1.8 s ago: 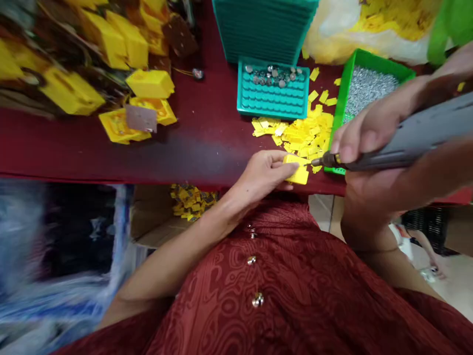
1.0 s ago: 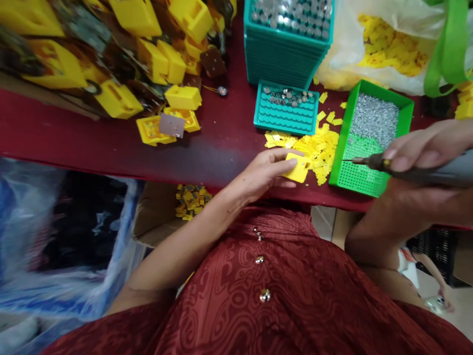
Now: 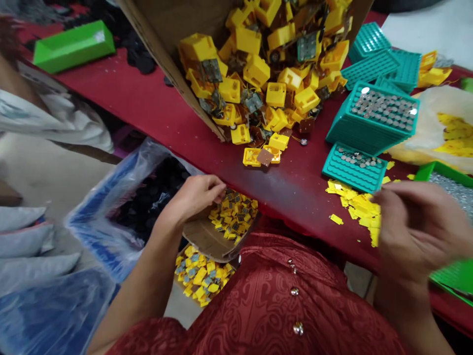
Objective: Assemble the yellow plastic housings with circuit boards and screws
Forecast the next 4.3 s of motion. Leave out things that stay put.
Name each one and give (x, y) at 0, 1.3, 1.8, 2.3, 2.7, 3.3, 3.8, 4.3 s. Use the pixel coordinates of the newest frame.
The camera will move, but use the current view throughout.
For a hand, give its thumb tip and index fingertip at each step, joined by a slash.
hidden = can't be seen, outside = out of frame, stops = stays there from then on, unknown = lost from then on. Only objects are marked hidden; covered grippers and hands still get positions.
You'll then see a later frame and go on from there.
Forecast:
yellow plastic housing: hidden (302, 170) (284, 179) (286, 175) (287, 193) (289, 198) (297, 205) (315, 205)
small circuit board with wired buzzer: hidden hidden (304, 192) (308, 179) (305, 191) (306, 192) (308, 195) (323, 179)
left hand: (228, 189)/(225, 195) (301, 187)/(307, 151) (289, 190)/(286, 170) (297, 191)/(292, 163) (299, 206)/(289, 185) (300, 195)/(290, 198) (299, 193)/(304, 207) (312, 200)/(317, 190)
right hand: (382, 189)/(379, 190) (298, 182)/(300, 157) (322, 194)/(312, 187) (330, 189)/(323, 181) (317, 209)/(314, 200) (321, 207)/(316, 210) (323, 206)/(319, 207) (331, 211)/(326, 209)

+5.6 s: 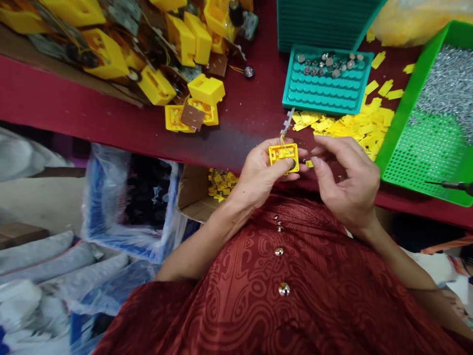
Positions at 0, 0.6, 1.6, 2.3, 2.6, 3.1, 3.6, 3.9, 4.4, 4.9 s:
yellow plastic housing: (284, 158) (283, 170) (265, 151) (270, 154) (275, 152) (276, 157) (280, 154) (281, 155) (291, 159) (297, 160)
small circuit board with wired buzzer: (287, 122) (305, 157) (264, 155) (265, 175) (272, 162) (278, 160) (281, 159) (281, 161) (288, 159) (296, 161)
left hand: (302, 157)/(291, 144) (283, 177)/(294, 159) (268, 149)/(272, 135) (271, 159)/(277, 137) (278, 152)/(279, 134) (284, 170)/(282, 137) (288, 166)/(286, 134) (296, 172)/(292, 137) (296, 156)/(295, 138) (303, 157)/(301, 143)
right hand: (317, 158)/(305, 143) (284, 137)/(300, 151) (275, 155)/(265, 158) (278, 174)/(263, 182) (280, 161)/(267, 161) (283, 159)/(280, 157) (290, 157)/(287, 160) (288, 159)/(283, 163) (300, 151)/(290, 154) (301, 153)/(293, 155)

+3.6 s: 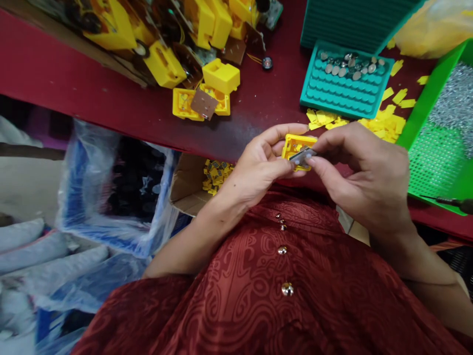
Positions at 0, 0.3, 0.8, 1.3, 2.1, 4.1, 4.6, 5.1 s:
yellow plastic housing: (299, 152) (299, 153) (309, 158) (313, 159) (317, 163) (338, 152) (329, 148) (329, 150)
small circuit board with wired buzzer: (302, 157) (300, 159) (309, 157) (313, 160) (317, 163) (338, 152) (329, 148) (329, 150)
left hand: (307, 164)/(306, 132) (314, 171)/(311, 135) (317, 155)/(313, 137) (322, 156)/(317, 142) (327, 161)/(320, 145) (366, 150)/(340, 129) (353, 147)/(331, 132) (352, 150)/(332, 133)
right hand: (311, 155)/(309, 158) (307, 157)/(302, 161) (322, 149)/(311, 152) (319, 152)/(311, 154) (325, 155)/(323, 157) unknown

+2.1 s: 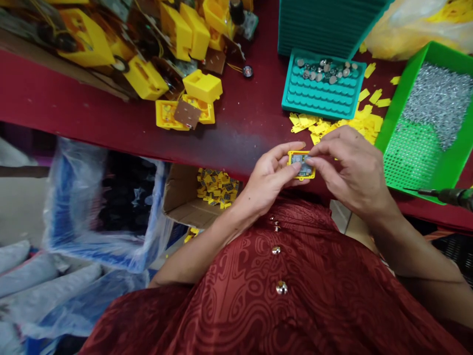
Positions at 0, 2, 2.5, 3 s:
grey electric screwdriver: (458, 197) (458, 197) (458, 197) outside
yellow plastic housing: (302, 165) (320, 153) (311, 150) (312, 151)
small circuit board with wired buzzer: (302, 165) (320, 153) (311, 150) (312, 151)
left hand: (310, 163)/(303, 147) (343, 150)/(321, 130) (332, 148)/(313, 134) (332, 151)/(314, 135)

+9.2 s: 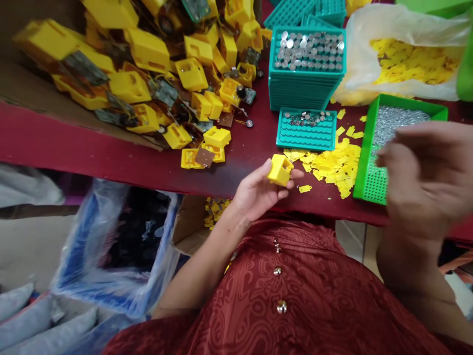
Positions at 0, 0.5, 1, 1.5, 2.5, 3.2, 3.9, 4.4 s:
yellow plastic housing: (280, 170) (283, 165) (283, 165) (277, 168) (279, 166) (277, 164) (280, 164) (270, 169)
left hand: (281, 154)/(290, 163) (280, 157)/(290, 159) (285, 155)/(290, 157) (281, 161)/(284, 156) (281, 164)/(282, 153) (277, 160)/(279, 152) (285, 162)/(284, 150) (276, 161)/(277, 158)

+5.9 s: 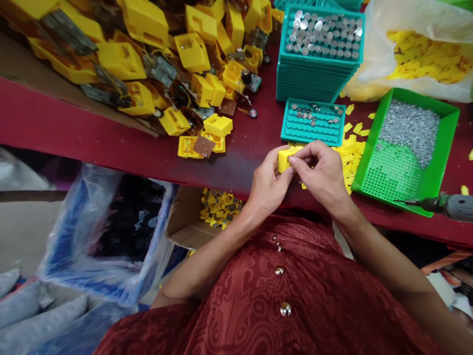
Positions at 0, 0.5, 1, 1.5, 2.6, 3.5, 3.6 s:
yellow plastic housing: (288, 160) (288, 167) (289, 170) (294, 168) (295, 172) (298, 173) (300, 170)
left hand: (297, 166)/(289, 149) (295, 164)/(292, 153) (293, 165)/(293, 155) (307, 174)/(299, 158) (306, 166)/(300, 156) (311, 174)/(302, 156) (312, 177)/(302, 156)
right hand: (289, 160)/(295, 161) (302, 156)/(312, 153) (302, 163)/(300, 165) (304, 169)/(291, 169) (310, 167)/(307, 170) (308, 177)/(303, 176) (311, 174)/(305, 173)

